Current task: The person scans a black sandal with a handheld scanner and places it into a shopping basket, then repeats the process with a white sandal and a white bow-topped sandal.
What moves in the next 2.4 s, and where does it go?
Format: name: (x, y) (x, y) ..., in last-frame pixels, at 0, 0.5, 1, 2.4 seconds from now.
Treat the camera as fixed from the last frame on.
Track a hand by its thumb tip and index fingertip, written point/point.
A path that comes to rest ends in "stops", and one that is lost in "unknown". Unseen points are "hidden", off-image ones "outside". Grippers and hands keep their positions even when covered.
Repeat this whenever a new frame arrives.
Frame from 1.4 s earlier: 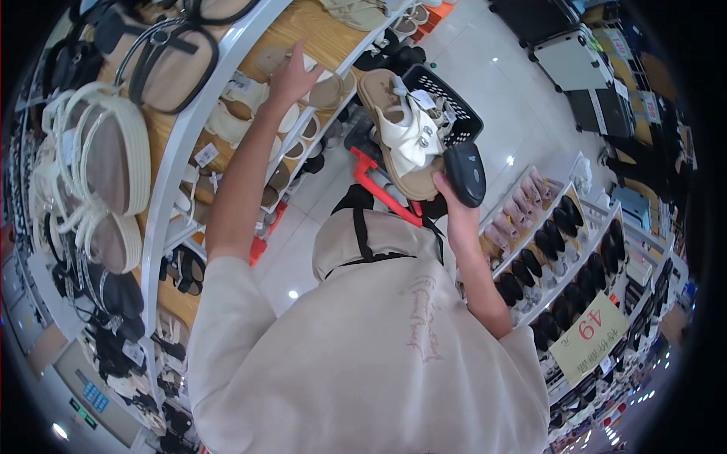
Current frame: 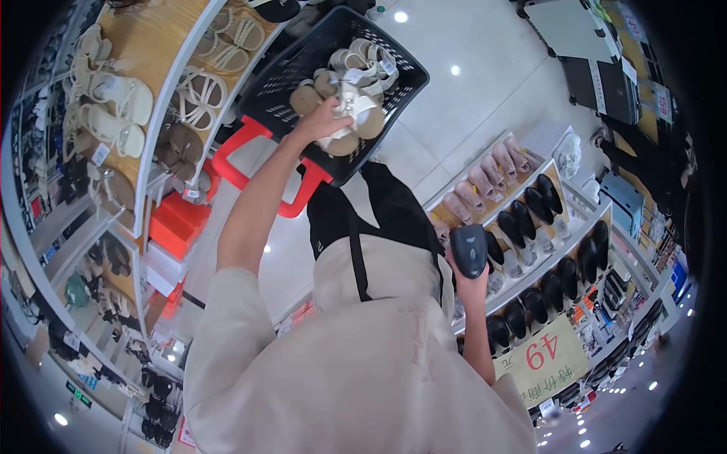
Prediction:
black handheld barcode scanner: (469, 250) (479, 250) (456, 205) (307, 299)
pair of white bow-topped sandals: (341, 116) (329, 98) stops
black shopping basket with red handle: (334, 99) (334, 99) (334, 99) (261, 224)
left hand: (351, 123)/(338, 106) (348, 121)/(338, 114) (257, 168)/(234, 160) (230, 276)/(239, 274)
right hand: (449, 254)/(457, 246) (458, 255)/(464, 249) (442, 222)/(446, 208) (308, 314)/(309, 298)

